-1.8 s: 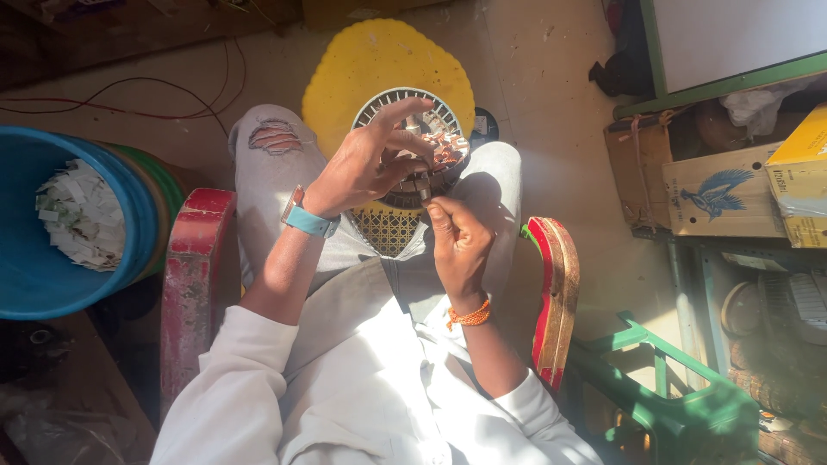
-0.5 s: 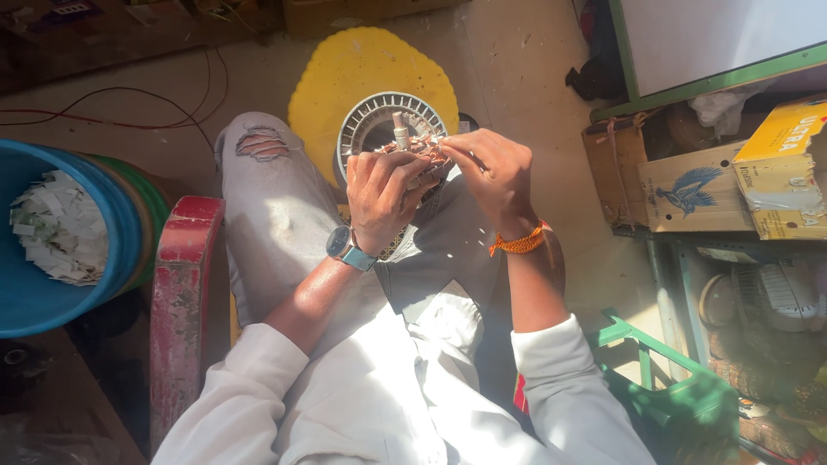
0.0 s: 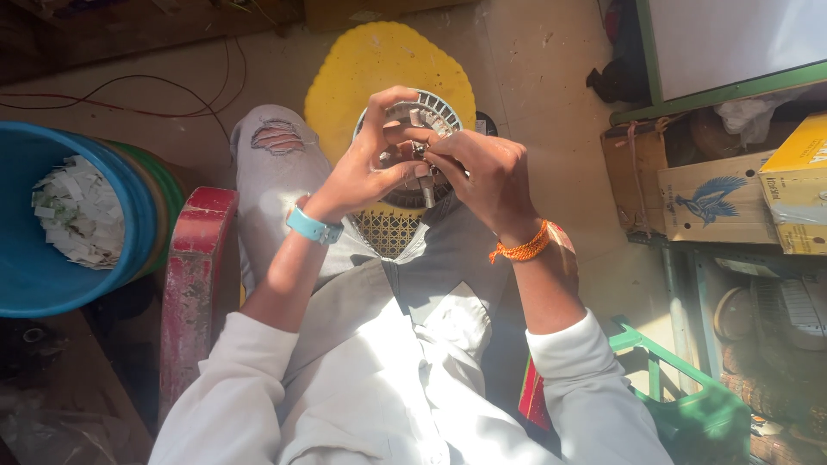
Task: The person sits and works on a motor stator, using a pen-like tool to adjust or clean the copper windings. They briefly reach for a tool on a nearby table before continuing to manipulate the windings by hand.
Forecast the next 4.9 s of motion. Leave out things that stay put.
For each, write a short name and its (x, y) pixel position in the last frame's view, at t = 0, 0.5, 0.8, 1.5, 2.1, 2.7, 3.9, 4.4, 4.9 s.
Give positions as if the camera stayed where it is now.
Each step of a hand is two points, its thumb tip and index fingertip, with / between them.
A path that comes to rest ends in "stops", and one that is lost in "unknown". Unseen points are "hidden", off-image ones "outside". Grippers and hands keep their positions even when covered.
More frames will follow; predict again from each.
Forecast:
left hand: (423, 168)/(413, 98) (427, 187)/(426, 86) (434, 198)/(414, 100) (429, 171)/(447, 69) (410, 170)/(449, 119) (446, 177)/(442, 155) (263, 147)/(269, 136) outside unknown
right hand: (429, 155)/(439, 151) (435, 202)/(439, 202) (437, 211)/(437, 211) (419, 191)/(422, 196) (437, 201)/(432, 205) (474, 213)/(479, 213) unknown

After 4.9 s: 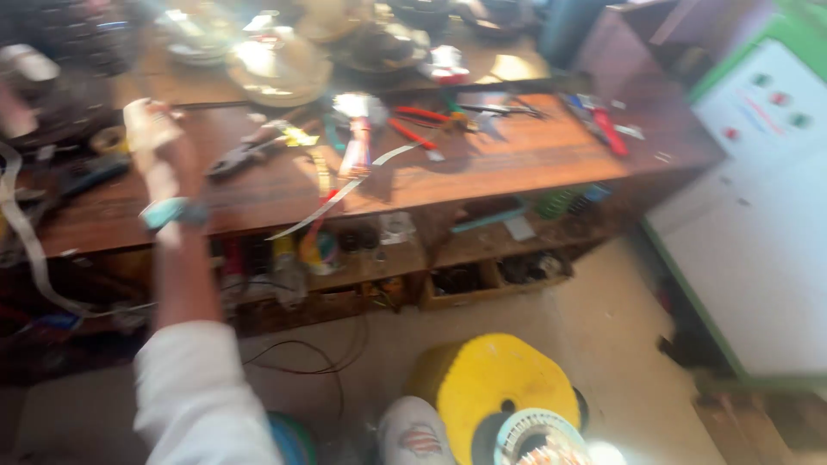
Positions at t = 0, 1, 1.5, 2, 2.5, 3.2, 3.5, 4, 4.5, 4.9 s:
copper-wound motor stator with shaft: (548, 456) (548, 456) (548, 456) (548, 456) outside outside stops
left hand: (194, 95)/(194, 94) outside outside outside outside outside outside outside outside outside
right hand: (570, 459)/(572, 434) outside outside outside outside outside outside outside outside outside

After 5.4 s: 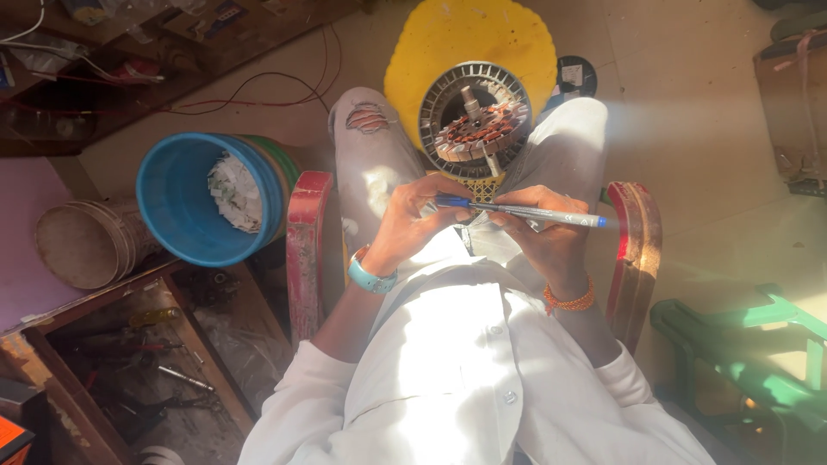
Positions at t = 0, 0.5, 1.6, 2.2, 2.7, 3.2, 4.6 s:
grey marker pen with blue end: (540, 214) (528, 197) outside outside outside outside hidden
blue pen cap: (452, 201) (463, 195) outside outside outside outside hidden
left hand: (463, 216)/(466, 201) (473, 207)/(477, 194) outside outside outside outside (485, 151)/(481, 129)
right hand: (493, 213)/(503, 201) (512, 190)/(515, 172) (632, 115)/(621, 101) (765, 221)/(784, 182) outside (577, 186)/(595, 160) (536, 163)/(537, 160)

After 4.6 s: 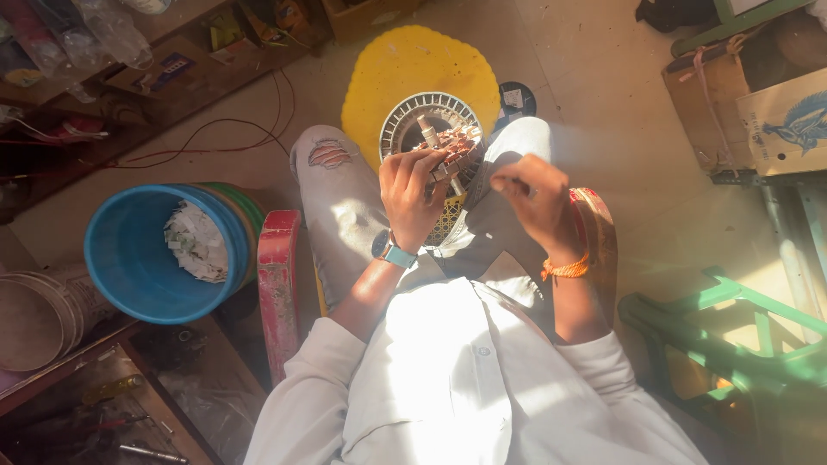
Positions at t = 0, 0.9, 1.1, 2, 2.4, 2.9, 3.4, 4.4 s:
left hand: (446, 173)/(440, 152) (442, 151)/(425, 87) (443, 158)/(438, 89) (451, 174)/(447, 158) (445, 159)/(418, 104) (444, 164)/(426, 86) (451, 180)/(437, 105) (445, 164)/(418, 103)
right hand: (495, 179)/(496, 176) (432, 141)/(445, 131) (457, 177)/(463, 172) (477, 146)/(482, 138) (444, 134)/(450, 124) (461, 188)/(469, 184) (459, 204)/(461, 202) (448, 139)/(451, 130)

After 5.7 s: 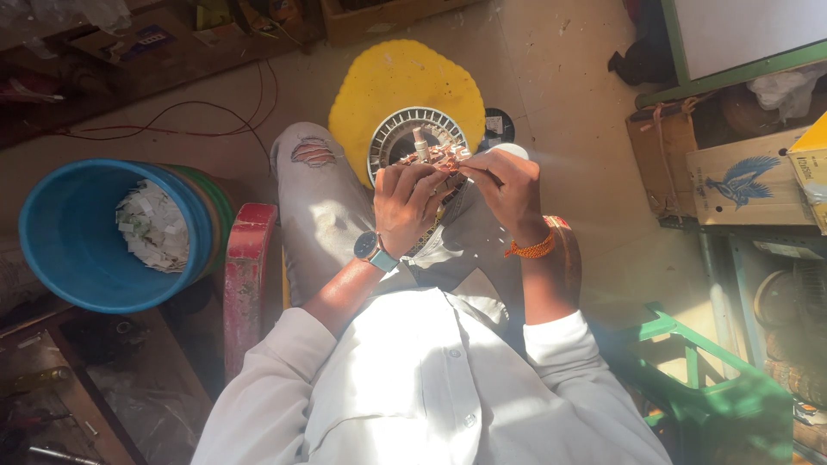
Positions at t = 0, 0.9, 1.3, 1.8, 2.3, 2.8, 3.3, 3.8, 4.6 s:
left hand: (443, 189)/(441, 172) (432, 183)/(424, 102) (430, 191)/(441, 138) (444, 188)/(443, 169) (436, 177)/(418, 120) (430, 188)/(440, 117) (442, 199)/(440, 147) (430, 197)/(441, 165) (425, 170)/(410, 97)
right hand: (462, 169)/(466, 163) (432, 176)/(444, 173) (440, 220)/(448, 225) (467, 177)/(470, 173) (437, 164)/(449, 156) (442, 202)/(450, 180) (439, 216)/(440, 213) (477, 172)/(480, 173) (418, 150)/(432, 147)

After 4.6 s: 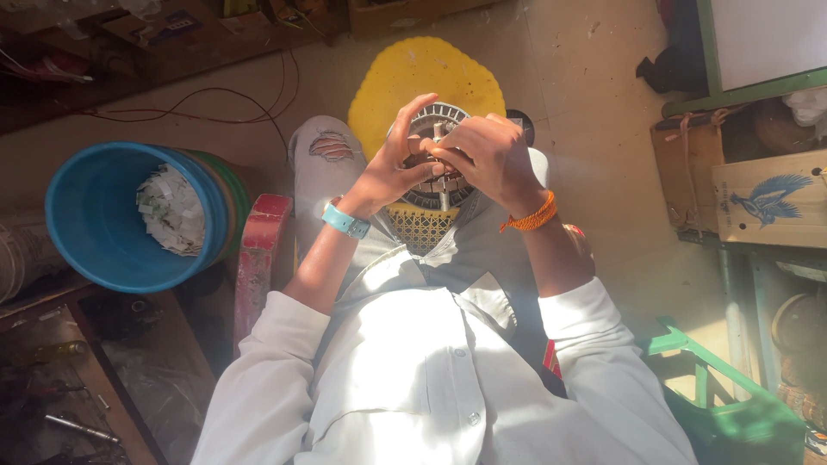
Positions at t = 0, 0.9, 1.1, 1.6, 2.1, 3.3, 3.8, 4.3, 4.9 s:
left hand: (442, 171)/(431, 97) (455, 190)/(453, 166) (453, 188)/(452, 166) (446, 178)/(437, 113) (446, 188)/(462, 132) (448, 190)/(431, 129) (440, 177)/(457, 114) (442, 183)/(453, 153) (456, 189)/(457, 165)
right hand: (436, 151)/(450, 148) (489, 198)/(494, 196) (482, 173)/(491, 172) (449, 160)/(461, 158) (444, 214)/(442, 215) (449, 137)/(454, 133) (449, 205)/(455, 205) (438, 214)/(438, 211) (475, 155)/(478, 151)

